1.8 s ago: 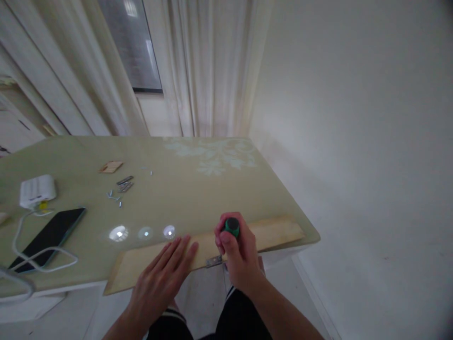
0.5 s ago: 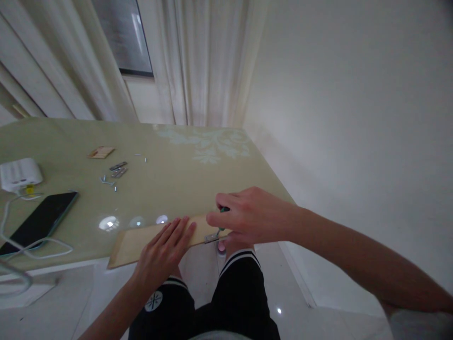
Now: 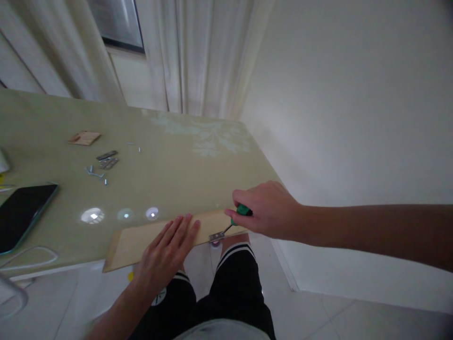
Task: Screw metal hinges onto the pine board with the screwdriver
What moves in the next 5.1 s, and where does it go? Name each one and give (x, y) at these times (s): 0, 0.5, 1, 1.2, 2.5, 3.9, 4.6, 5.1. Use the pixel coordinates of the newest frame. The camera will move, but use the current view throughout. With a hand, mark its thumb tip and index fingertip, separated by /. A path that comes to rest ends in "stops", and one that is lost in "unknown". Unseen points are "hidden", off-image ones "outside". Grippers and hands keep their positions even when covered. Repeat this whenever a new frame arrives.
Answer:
green-handled screwdriver: (241, 212) (242, 228) (244, 230) (241, 223) (241, 226) (246, 220) (240, 218) (243, 223)
right hand: (228, 216)/(242, 209) (242, 234)/(250, 233) (240, 234)/(244, 230) (232, 245)/(248, 233) (244, 237)/(242, 230) (240, 230)/(252, 227) (240, 226)/(246, 218) (242, 228)/(251, 230)

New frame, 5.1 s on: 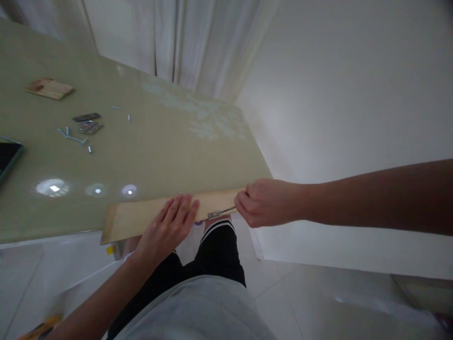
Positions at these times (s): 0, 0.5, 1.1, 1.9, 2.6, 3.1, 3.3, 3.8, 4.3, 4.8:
green-handled screwdriver: (243, 204) (241, 204) (240, 199) (247, 201) (244, 198) (245, 212) (240, 198) (233, 213) (237, 199) (258, 200)
right hand: (244, 208)/(250, 210) (240, 208)/(239, 208) (241, 207)/(236, 197) (249, 205)/(252, 200) (245, 206)/(249, 198) (239, 218)/(244, 220) (239, 206)/(246, 200) (231, 215)/(235, 219) (231, 195)/(235, 190) (250, 182)/(243, 193)

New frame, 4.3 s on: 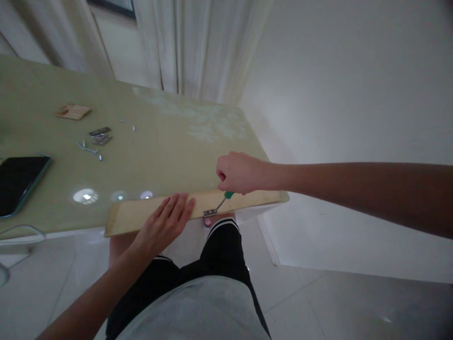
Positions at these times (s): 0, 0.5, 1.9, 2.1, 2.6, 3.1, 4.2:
green-handled screwdriver: (229, 195) (242, 192) (236, 192) (236, 192) (240, 187) (236, 190) (236, 199)
right hand: (223, 190)/(227, 186) (230, 173)/(228, 186) (232, 201)/(225, 192) (226, 198)/(223, 191) (237, 187)/(228, 182) (225, 192)/(225, 189) (212, 194)/(218, 203)

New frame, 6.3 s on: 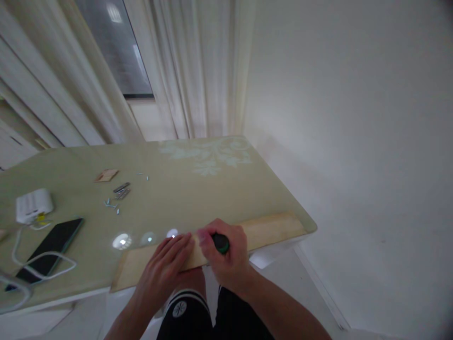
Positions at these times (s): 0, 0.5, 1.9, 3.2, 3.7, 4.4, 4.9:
long pine board with hinge: (207, 247) (210, 243) (210, 190) (201, 201) (201, 202) (204, 204) (205, 202)
green-handled screwdriver: (221, 245) (257, 241) (243, 193) (247, 178) (235, 166) (217, 178) (218, 176)
left hand: (193, 267)/(194, 244) (194, 261)/(196, 240) (195, 192)/(189, 193) (190, 193)/(182, 201) (192, 193)/(185, 201) (197, 195)/(193, 200) (198, 196)/(194, 201)
right hand: (198, 232)/(199, 244) (248, 225)/(244, 237) (218, 188)/(222, 187) (260, 157)/(259, 158) (235, 166)/(237, 166) (216, 160)/(219, 179) (219, 158)/(222, 177)

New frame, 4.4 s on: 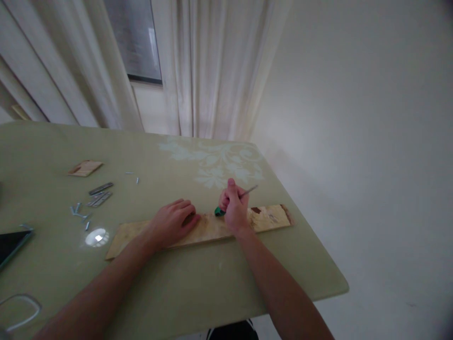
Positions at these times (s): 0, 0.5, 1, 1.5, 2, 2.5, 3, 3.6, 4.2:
green-handled screwdriver: (231, 203) (233, 200) (234, 201) (238, 200) (231, 196) (220, 197) (223, 196) (226, 197) (226, 194)
right hand: (235, 178)/(232, 202) (239, 177)/(236, 201) (239, 174)/(238, 197) (236, 173)/(238, 195) (218, 173)/(224, 197) (202, 175)/(214, 193) (206, 174)/(217, 190) (211, 172)/(224, 187) (206, 173)/(219, 189)

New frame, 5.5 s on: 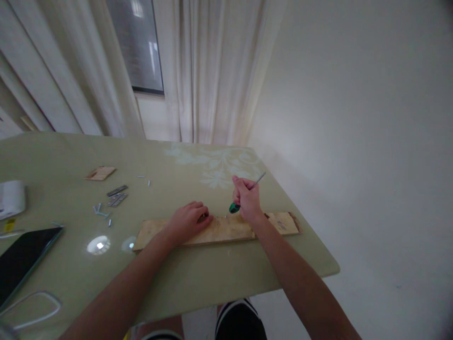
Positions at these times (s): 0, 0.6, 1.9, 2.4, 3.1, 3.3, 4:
long pine board with hinge: (219, 230) (217, 229) (218, 226) (218, 226) (217, 226) (218, 226) (213, 221)
green-handled screwdriver: (245, 196) (237, 197) (258, 211) (260, 215) (263, 235) (268, 247) (253, 211)
left hand: (212, 216)/(204, 220) (213, 242)/(209, 221) (214, 225)/(215, 219) (214, 226)/(215, 221) (212, 225)/(216, 221) (213, 226)/(216, 221) (207, 208)/(201, 213)
right hand: (231, 177)/(238, 195) (225, 179)/(233, 195) (250, 190)/(252, 214) (256, 193)/(258, 217) (275, 217)/(268, 242) (269, 218)/(261, 243) (249, 187)/(246, 209)

